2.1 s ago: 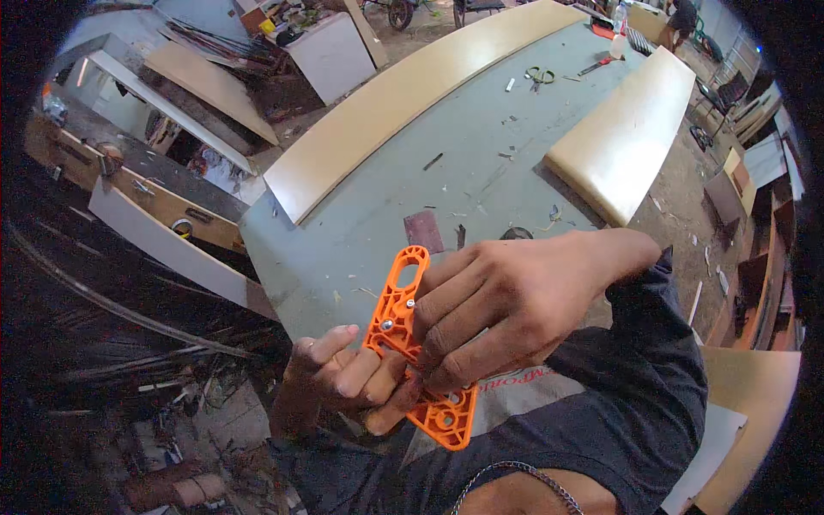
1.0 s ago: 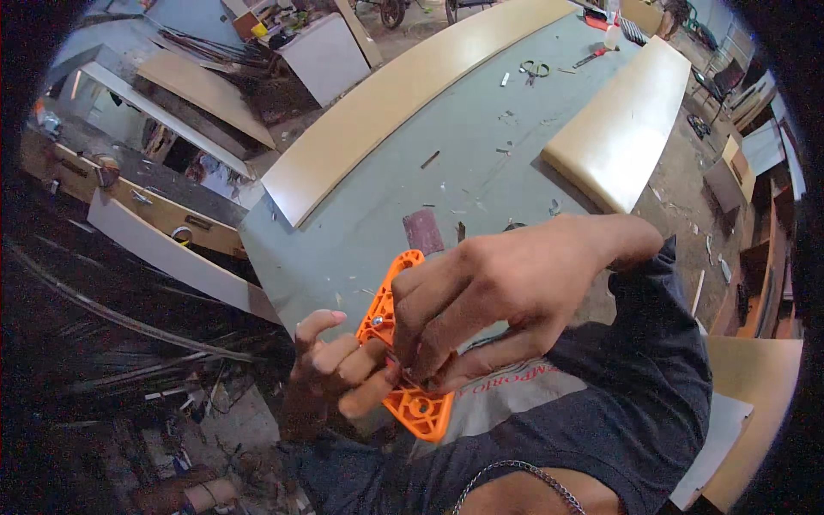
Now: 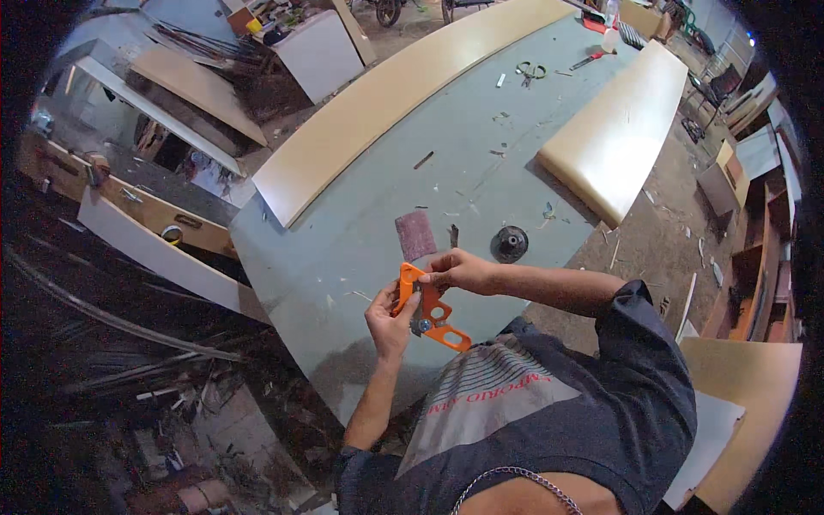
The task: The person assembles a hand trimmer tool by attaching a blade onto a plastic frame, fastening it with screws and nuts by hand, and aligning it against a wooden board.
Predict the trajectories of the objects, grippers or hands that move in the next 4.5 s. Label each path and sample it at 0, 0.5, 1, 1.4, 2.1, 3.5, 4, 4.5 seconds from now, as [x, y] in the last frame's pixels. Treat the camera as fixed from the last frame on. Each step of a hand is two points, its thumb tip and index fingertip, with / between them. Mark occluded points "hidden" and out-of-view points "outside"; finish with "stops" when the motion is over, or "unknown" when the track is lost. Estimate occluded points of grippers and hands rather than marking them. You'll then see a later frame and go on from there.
orange plastic hand trimmer: [427, 306] [429, 310] [421, 322] [418, 318] [426, 307] [426, 321] stops
small metal nut: hidden [436, 266] [436, 266] hidden hidden hidden [433, 303] [429, 303]
left hand: [414, 294]/[403, 279] [416, 299]/[406, 286] [404, 311]/[388, 299] [401, 310]/[388, 294] [417, 304]/[402, 285] [429, 324]/[411, 307] [428, 322]/[408, 304] [427, 318]/[407, 301]
right hand: [423, 280]/[418, 285] [429, 281]/[428, 289] [476, 272]/[474, 262] [441, 267]/[436, 259] [438, 290]/[434, 273] [437, 317]/[446, 314] [437, 323]/[437, 305] [440, 320]/[450, 313]

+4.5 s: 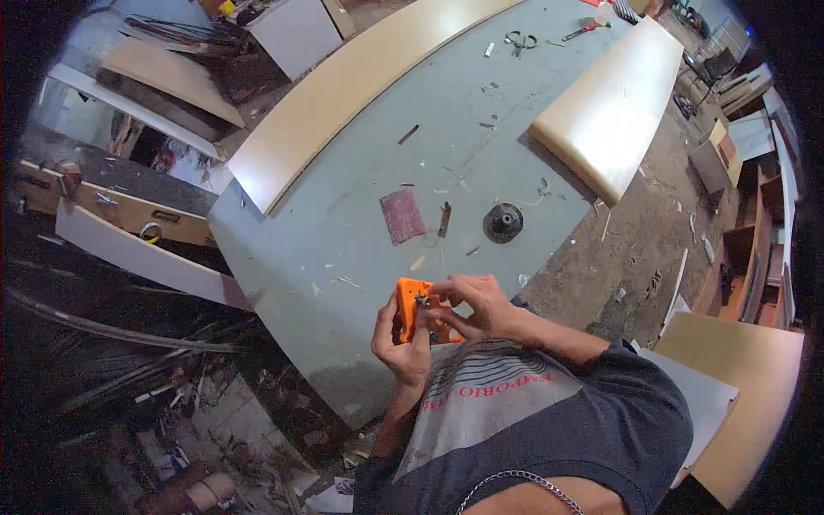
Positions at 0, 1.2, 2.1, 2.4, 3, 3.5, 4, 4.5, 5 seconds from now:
orange plastic hand trimmer: [421, 314] [426, 318] [432, 314] [429, 312] [430, 312] [432, 311] [433, 306] stops
left hand: [420, 311]/[397, 292] [420, 315]/[400, 295] [425, 310]/[413, 293] [422, 308]/[412, 291] [423, 307]/[412, 290] [425, 305]/[415, 290] [425, 307]/[417, 289] [425, 298]/[422, 290] [422, 297]/[422, 294]
right hand: [434, 315]/[444, 306] [447, 309]/[434, 304] [444, 304]/[437, 288] [443, 310]/[447, 298] [444, 298]/[450, 289] [446, 304]/[438, 275] [439, 287]/[447, 279] [447, 289]/[437, 277] [443, 287]/[448, 272]

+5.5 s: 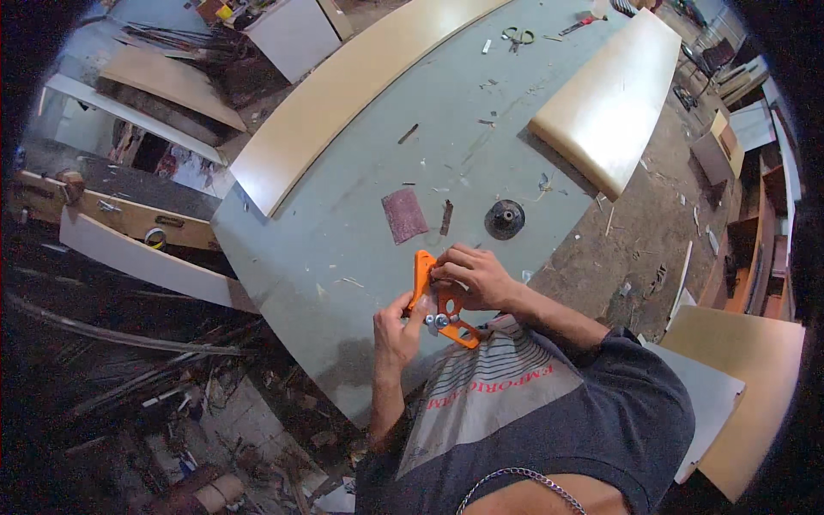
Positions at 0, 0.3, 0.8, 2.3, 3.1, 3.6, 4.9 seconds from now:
orange plastic hand trimmer: [436, 300] [436, 302] [436, 302] [436, 299] [435, 296] [442, 297] [437, 274]
small metal nut: hidden hidden hidden hidden [433, 274] [441, 273] [452, 252]
left hand: [424, 297]/[423, 294] [423, 300]/[421, 299] [422, 300]/[420, 303] [425, 299]/[423, 296] [418, 289]/[417, 291] [416, 298]/[424, 299] [445, 311]/[441, 293]
right hand: [447, 292]/[438, 272] [434, 293]/[433, 258] [435, 292]/[437, 273] [439, 292]/[446, 275] [437, 280]/[434, 237] [445, 282]/[427, 244] [447, 311]/[440, 282]

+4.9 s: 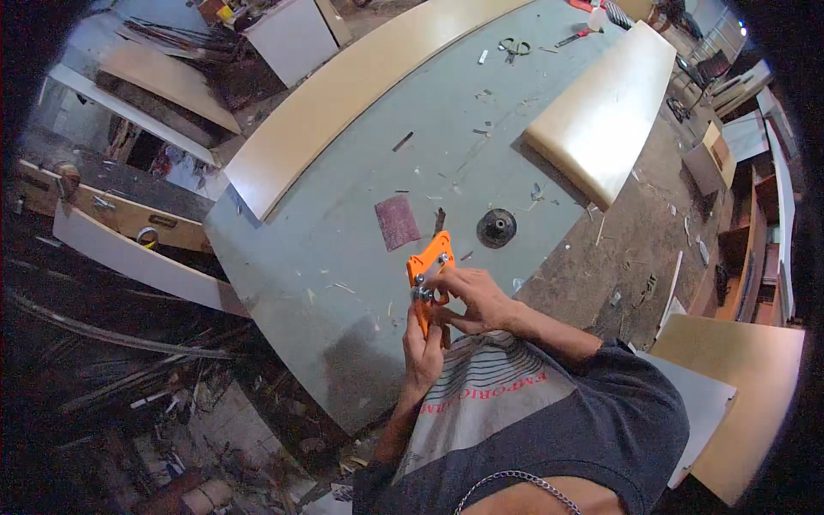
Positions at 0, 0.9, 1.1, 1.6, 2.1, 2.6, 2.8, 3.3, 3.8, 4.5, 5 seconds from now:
orange plastic hand trimmer: [429, 281] [432, 287] [433, 289] [432, 289] [424, 292] [413, 303] [409, 308] [381, 302] [370, 303] [365, 303] [363, 302]
small metal nut: [444, 259] [452, 262] hidden hidden hidden [438, 285] [444, 295] [412, 301] [410, 304] hidden hidden
left hand: [437, 317]/[433, 299] [432, 319]/[437, 310] [433, 321]/[438, 311] [432, 321]/[435, 309] [433, 324]/[429, 309] [398, 335]/[407, 325] [392, 331]/[398, 320] [355, 315]/[335, 302] [320, 317]/[321, 299] [315, 302]/[325, 290] [313, 297]/[314, 285]
right hand: [439, 316]/[432, 288] [449, 267]/[450, 227] [447, 269]/[445, 232] [444, 268]/[447, 238] [436, 275]/[441, 264] [454, 270]/[439, 241] [452, 286]/[431, 265] [438, 303]/[426, 272] [421, 311]/[401, 294] [413, 306]/[400, 300] [414, 317]/[397, 281]

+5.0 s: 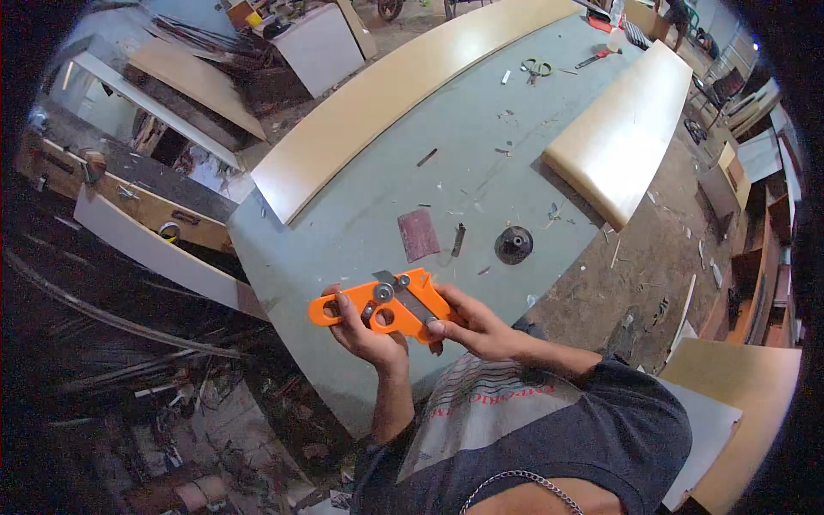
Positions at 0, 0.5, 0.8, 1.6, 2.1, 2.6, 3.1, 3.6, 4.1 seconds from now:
orange plastic hand trimmer: [384, 306] [386, 314] [379, 319] [371, 319] [377, 315] [376, 314] [375, 314] [375, 315] [384, 318]
small metal nut: hidden hidden [427, 318] [422, 321] [423, 328] [423, 335] stops
left hand: [336, 298]/[337, 288] [339, 312]/[338, 303] [342, 324]/[340, 319] [334, 324]/[329, 314] [331, 312]/[333, 304] [333, 305]/[331, 299] [332, 308]/[332, 299] [331, 310]/[336, 301] [343, 310]/[338, 298]
right hand: [432, 322]/[417, 288] [436, 327]/[425, 287] [428, 330]/[442, 308] [436, 330]/[423, 312] [436, 335]/[424, 323] [442, 342]/[430, 332] stops

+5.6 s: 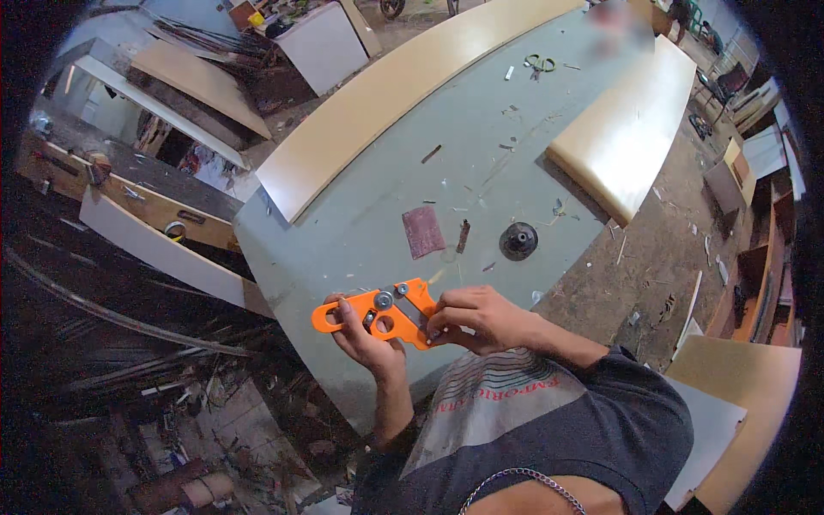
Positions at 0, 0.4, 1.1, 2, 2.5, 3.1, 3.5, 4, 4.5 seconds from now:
orange plastic hand trimmer: [382, 313] [378, 312] [377, 310] [380, 313] [381, 314] [382, 314] [381, 312] [414, 318] [418, 320]
left hand: [338, 306]/[340, 297] [335, 305]/[335, 298] [331, 301]/[332, 297] [334, 305]/[336, 297] [337, 305]/[339, 296] [338, 306]/[339, 297] [340, 309]/[342, 295] [375, 311]/[382, 303] [374, 311]/[383, 304]
right hand: [443, 342]/[435, 327] [443, 345]/[433, 332] [442, 344]/[430, 328] [444, 339]/[428, 328] [443, 340]/[433, 329] [441, 335]/[428, 326] [442, 323]/[430, 313] [469, 332]/[452, 317] [464, 331]/[451, 317]

